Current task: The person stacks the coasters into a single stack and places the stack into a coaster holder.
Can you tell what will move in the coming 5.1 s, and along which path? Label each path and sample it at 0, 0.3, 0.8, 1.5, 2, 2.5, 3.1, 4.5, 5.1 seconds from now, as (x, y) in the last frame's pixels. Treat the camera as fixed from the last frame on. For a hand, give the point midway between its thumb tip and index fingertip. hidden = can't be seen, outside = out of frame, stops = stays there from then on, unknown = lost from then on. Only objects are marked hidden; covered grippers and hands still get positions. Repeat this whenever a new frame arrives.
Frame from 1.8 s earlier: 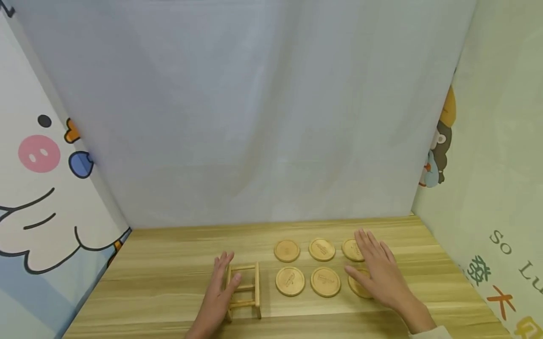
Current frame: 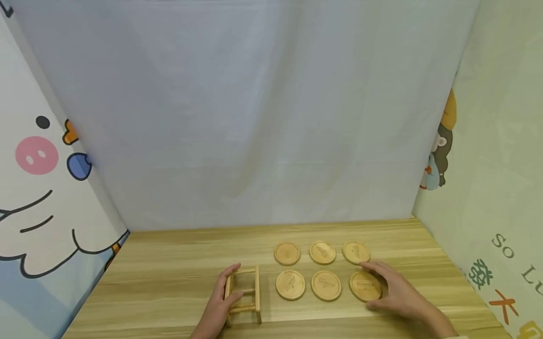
round wooden coaster: (366, 285) (366, 285) (365, 286) (361, 283) (353, 280) (338, 278) (330, 280) stops
right hand: (351, 277) (351, 278) (350, 278) (345, 275) (337, 271) (325, 270) (317, 271) (315, 275) (314, 275)

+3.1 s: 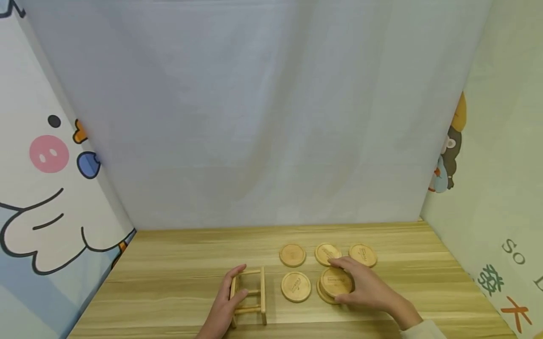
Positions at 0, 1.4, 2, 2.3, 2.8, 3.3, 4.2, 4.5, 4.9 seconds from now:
right hand: (323, 273) (320, 277) (319, 277) (319, 276) (319, 276) (317, 272) (305, 272) (301, 274) (298, 274)

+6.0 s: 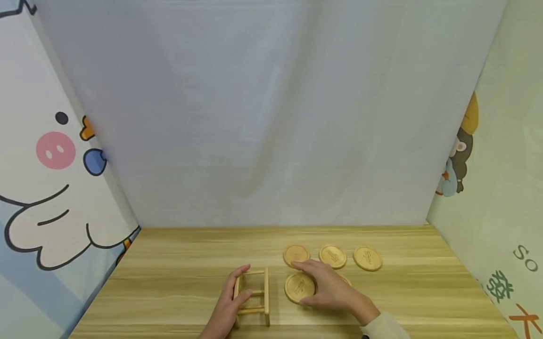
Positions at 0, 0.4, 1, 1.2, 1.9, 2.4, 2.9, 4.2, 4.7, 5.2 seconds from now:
round wooden coaster: (300, 287) (300, 287) (300, 288) (300, 288) (300, 288) (301, 289) (302, 290) (303, 289) (307, 288) (313, 287)
right hand: (291, 276) (289, 276) (289, 278) (290, 278) (290, 279) (290, 280) (291, 284) (292, 283) (296, 283) (302, 281)

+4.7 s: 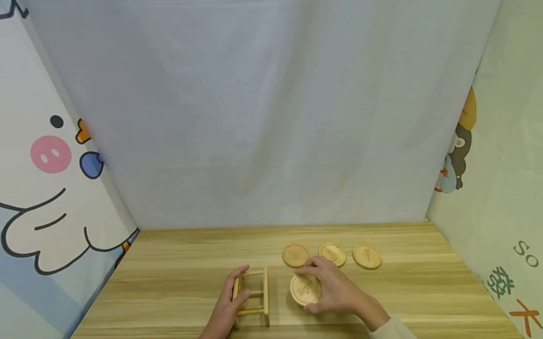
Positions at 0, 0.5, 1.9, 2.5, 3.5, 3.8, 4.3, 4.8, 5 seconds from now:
round wooden coaster: (306, 288) (312, 286) (331, 285) (338, 282) stops
right hand: (295, 282) (301, 281) (317, 280) (323, 277) stops

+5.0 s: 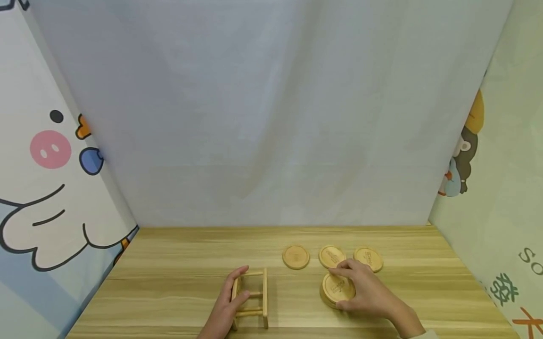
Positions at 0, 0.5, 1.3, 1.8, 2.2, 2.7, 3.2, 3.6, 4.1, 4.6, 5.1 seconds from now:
right hand: (324, 281) (323, 282) (323, 283) (325, 274) (329, 268) (335, 259) (343, 252) (348, 250) (350, 250) stops

